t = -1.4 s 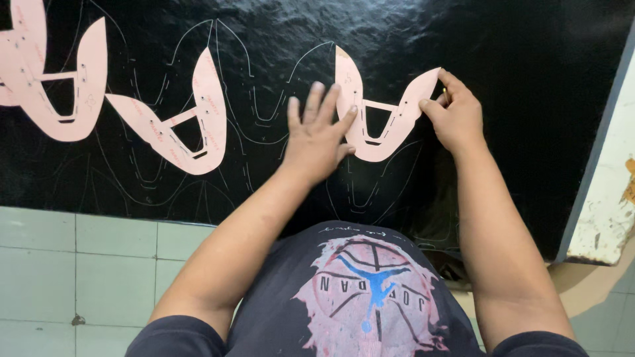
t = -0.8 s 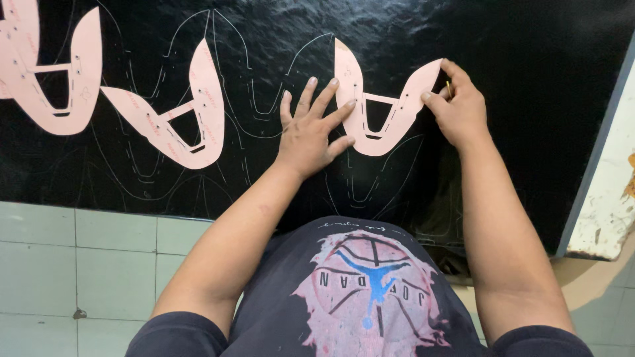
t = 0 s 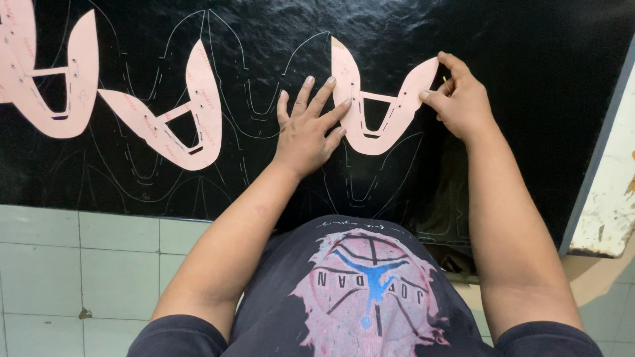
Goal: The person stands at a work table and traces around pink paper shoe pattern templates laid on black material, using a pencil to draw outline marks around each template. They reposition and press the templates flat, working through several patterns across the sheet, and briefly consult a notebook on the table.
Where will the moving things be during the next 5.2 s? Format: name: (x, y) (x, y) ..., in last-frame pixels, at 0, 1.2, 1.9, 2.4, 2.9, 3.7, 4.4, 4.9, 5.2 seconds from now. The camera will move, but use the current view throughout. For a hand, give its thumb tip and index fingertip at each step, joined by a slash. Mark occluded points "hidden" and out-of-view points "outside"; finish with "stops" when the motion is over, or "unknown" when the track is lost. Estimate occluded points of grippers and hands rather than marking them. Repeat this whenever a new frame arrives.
thin yellow pencil: (444, 81) hidden hidden (366, 80) (376, 88) (404, 110) (415, 91) (432, 59) (454, 51)
right hand: (424, 99)/(445, 54) (330, 81)/(327, 86) (318, 6)/(318, 10) (364, 67)/(365, 67) (375, 81)/(377, 80) (396, 110)/(401, 112) (410, 86)/(411, 86) (425, 46)/(428, 47) (451, 34)/(450, 35)

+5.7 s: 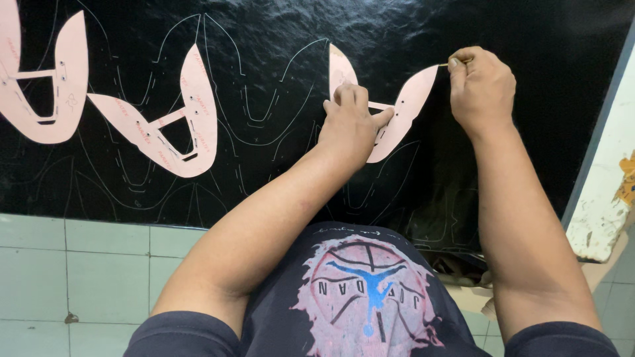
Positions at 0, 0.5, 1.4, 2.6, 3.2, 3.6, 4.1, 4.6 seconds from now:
thin yellow pencil: (449, 63) (421, 121) hidden hidden (371, 143) (390, 145) (406, 131) (385, 139)
left hand: (363, 134)/(393, 107) (364, 134)/(391, 111) (351, 141)/(351, 106) (340, 110)/(352, 106) (349, 139)/(348, 106) stops
right hand: (451, 48)/(452, 48) (421, 120)/(423, 118) (369, 168)/(371, 162) (346, 139)/(347, 137) (378, 146)/(377, 141) (385, 147)/(388, 144) (398, 130)/(398, 125) (386, 138)/(387, 134)

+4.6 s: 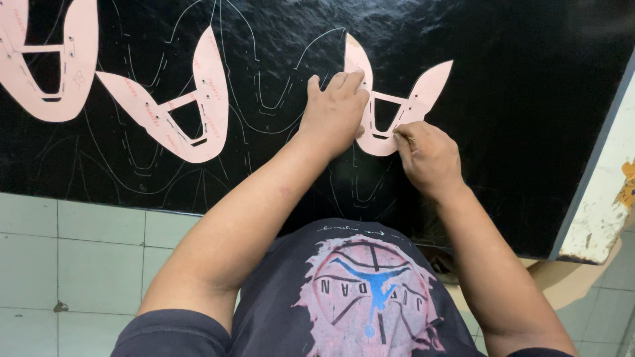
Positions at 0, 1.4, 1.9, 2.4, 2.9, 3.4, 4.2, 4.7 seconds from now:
thin yellow pencil: (398, 133) hidden hidden (381, 94) (370, 94) (370, 80) (435, 91) (426, 102)
left hand: (361, 131)/(363, 99) (361, 129)/(363, 97) (363, 127)/(364, 88) (363, 127)/(363, 87) stops
right hand: (398, 132)/(400, 128) (374, 122)/(373, 116) (368, 101)/(369, 98) (371, 84)/(367, 82) (367, 79)/(364, 77) (363, 63)/(362, 60) (426, 76)/(422, 76) (419, 90)/(415, 90)

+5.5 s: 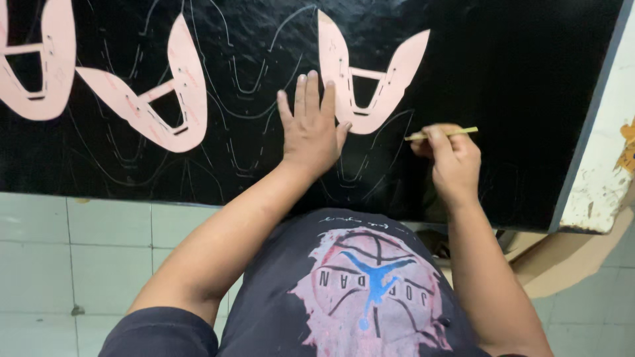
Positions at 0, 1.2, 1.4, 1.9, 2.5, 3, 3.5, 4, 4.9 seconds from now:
thin yellow pencil: (443, 134) (390, 133) (387, 132) (382, 134) (469, 161) (381, 211) (392, 223) (401, 232) (334, 215)
glossy black sheet of material: (306, 104) (306, 104) (306, 104) (306, 104) (306, 104) (306, 104) (306, 104) (280, 81) (245, 61)
left hand: (352, 123)/(341, 78) (296, 144)/(269, 108) (293, 144)/(267, 108) (292, 144)/(265, 109) (292, 147)/(265, 113) (291, 149)/(263, 111) (156, 220)/(171, 221) (62, 181)/(100, 186) outside
right hand: (432, 118)/(423, 123) (372, 129)/(372, 122) (367, 127)/(367, 122) (365, 133)/(365, 129) (469, 148)/(445, 152) (364, 217)/(350, 205) (357, 224)/(349, 225) (397, 214)/(381, 223) (324, 196)/(321, 210)

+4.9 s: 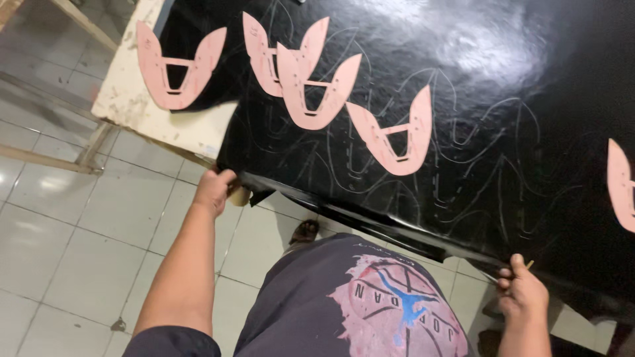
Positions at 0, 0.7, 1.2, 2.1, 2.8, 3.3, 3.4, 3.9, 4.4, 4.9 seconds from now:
pink paper shoe template: (396, 134) (396, 134) (396, 134) (396, 134) (384, 138) (439, 86) (477, 35) (485, 14) stops
pair of pink paper shoe templates: (301, 71) (301, 71) (301, 71) (301, 71) (301, 71) (302, 75) (306, 72) (399, 69) (417, 32) (417, 32)
thin yellow pencil: (529, 265) (529, 262) (515, 246) (506, 233) hidden hidden hidden hidden hidden hidden
glossy black sheet of material: (427, 129) (404, 127) (398, 128) (404, 121) (412, 94) (421, 98) (421, 98) (421, 98) (421, 98) (380, 58)
left hand: (241, 166)/(243, 159) (231, 181)/(230, 184) (236, 182)/(234, 186) (245, 183)/(241, 189) (247, 176)/(249, 182) (285, 84)/(291, 90) (293, 81)/(298, 84) (358, 68)/(367, 82) outside outside
right hand: (516, 246)/(510, 258) (513, 243)/(511, 256) (498, 231)/(497, 241) (488, 221)/(488, 232) (398, 149)/(396, 152) (480, 86)/(472, 91) (499, 63)/(488, 66) (427, 69)/(421, 73) (465, 66)/(463, 65) outside

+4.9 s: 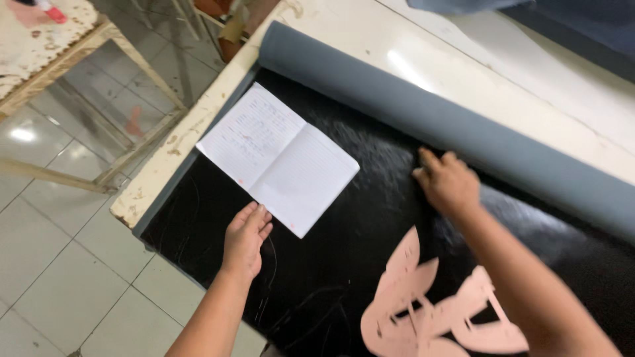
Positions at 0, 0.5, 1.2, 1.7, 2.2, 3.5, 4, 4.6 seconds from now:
pink paper shoe template: (207, 276) (207, 276) (207, 276) (207, 276) (207, 276) (220, 272) (221, 259) hidden
thin yellow pencil: hidden (518, 92) hidden hidden hidden hidden hidden (348, 307)
glossy black sheet of material: (387, 218) (387, 181) (388, 199) (369, 209) (361, 237) (280, 258) stops
open white notebook: (278, 159) (309, 118) (376, 73) (376, 73) (376, 73) hidden hidden hidden
left hand: (261, 205)/(262, 200) (313, 155)/(297, 153) (260, 180)/(250, 164) (146, 240)/(152, 235) (128, 242)/(132, 239) (211, 292)/(210, 276) (223, 267)/(222, 257) (202, 243)/(197, 239)
right hand: (417, 173)/(423, 150) (513, 107)/(533, 93) (442, 314)/(448, 304) outside/(397, 351) outside unknown

